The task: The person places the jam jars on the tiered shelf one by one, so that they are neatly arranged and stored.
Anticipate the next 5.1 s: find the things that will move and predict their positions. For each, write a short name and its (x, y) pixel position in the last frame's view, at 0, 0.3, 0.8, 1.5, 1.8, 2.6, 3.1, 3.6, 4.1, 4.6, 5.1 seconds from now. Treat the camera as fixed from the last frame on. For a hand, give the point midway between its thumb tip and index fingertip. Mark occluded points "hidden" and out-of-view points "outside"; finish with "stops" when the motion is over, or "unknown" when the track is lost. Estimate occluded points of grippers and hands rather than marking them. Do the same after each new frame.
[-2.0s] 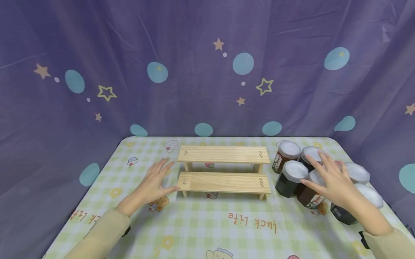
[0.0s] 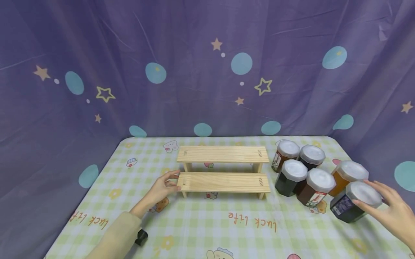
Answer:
dark jam jar with purple label: (355, 202) (355, 202) (354, 202) (354, 202) (354, 202) (365, 189) (362, 176) (351, 164) (322, 153) (294, 148) (268, 144)
right hand: (357, 190) (356, 192) (353, 193) (351, 192) (353, 191) (366, 178) (362, 165) (348, 152) (317, 144) (288, 139) (262, 135)

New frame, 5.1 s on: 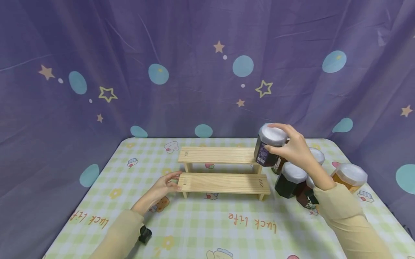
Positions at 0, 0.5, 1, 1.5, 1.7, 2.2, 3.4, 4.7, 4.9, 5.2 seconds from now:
dark jam jar with purple label: (269, 145) (246, 144) (226, 143) (213, 141) (208, 140) (200, 142) stops
right hand: (263, 136) (237, 136) (217, 134) (203, 132) (199, 131) (191, 133) (188, 134) (212, 146) (220, 149) (237, 152)

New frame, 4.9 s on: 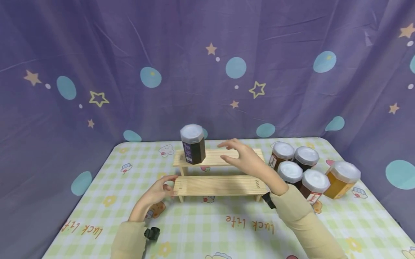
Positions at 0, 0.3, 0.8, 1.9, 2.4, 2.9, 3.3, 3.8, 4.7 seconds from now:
right hand: (215, 151) (233, 154) (263, 159) (300, 172) (308, 178) (307, 180) stops

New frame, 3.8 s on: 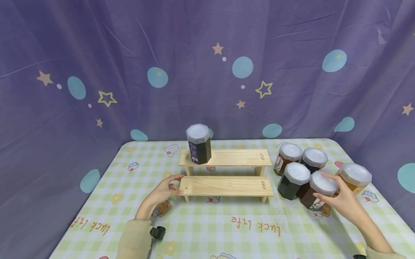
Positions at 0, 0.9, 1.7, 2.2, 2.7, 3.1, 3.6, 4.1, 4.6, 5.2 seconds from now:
red jam jar with red and white label: (318, 191) (318, 191) (320, 189) (329, 185) (337, 176) (337, 167) (323, 157) (298, 149) (280, 146) (260, 145)
right hand: (314, 184) (313, 183) (315, 180) (325, 175) (332, 166) (332, 157) (317, 147) (292, 139) (274, 137) (253, 136)

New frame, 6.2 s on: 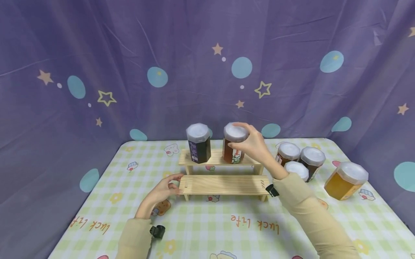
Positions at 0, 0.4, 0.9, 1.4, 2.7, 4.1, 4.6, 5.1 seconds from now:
red jam jar with red and white label: (235, 143) (229, 143) (227, 143) stops
right hand: (226, 134) (220, 134) (217, 134) (216, 134) (227, 136) (266, 157) (278, 164) (284, 169)

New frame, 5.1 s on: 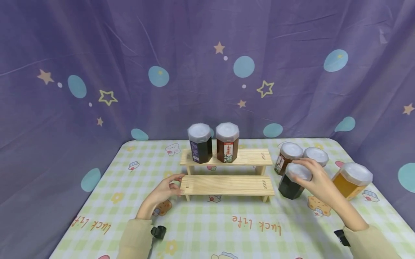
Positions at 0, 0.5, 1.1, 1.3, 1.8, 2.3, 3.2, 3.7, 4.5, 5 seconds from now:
dark green jam jar: (294, 181) (294, 181) (294, 180) (294, 181) (294, 180) (294, 180) (295, 181) (294, 180) (298, 162) (287, 154)
right hand: (287, 170) (291, 173) (291, 174) (291, 175) (291, 175) (290, 174) (291, 176) (291, 174) (295, 153) (283, 143)

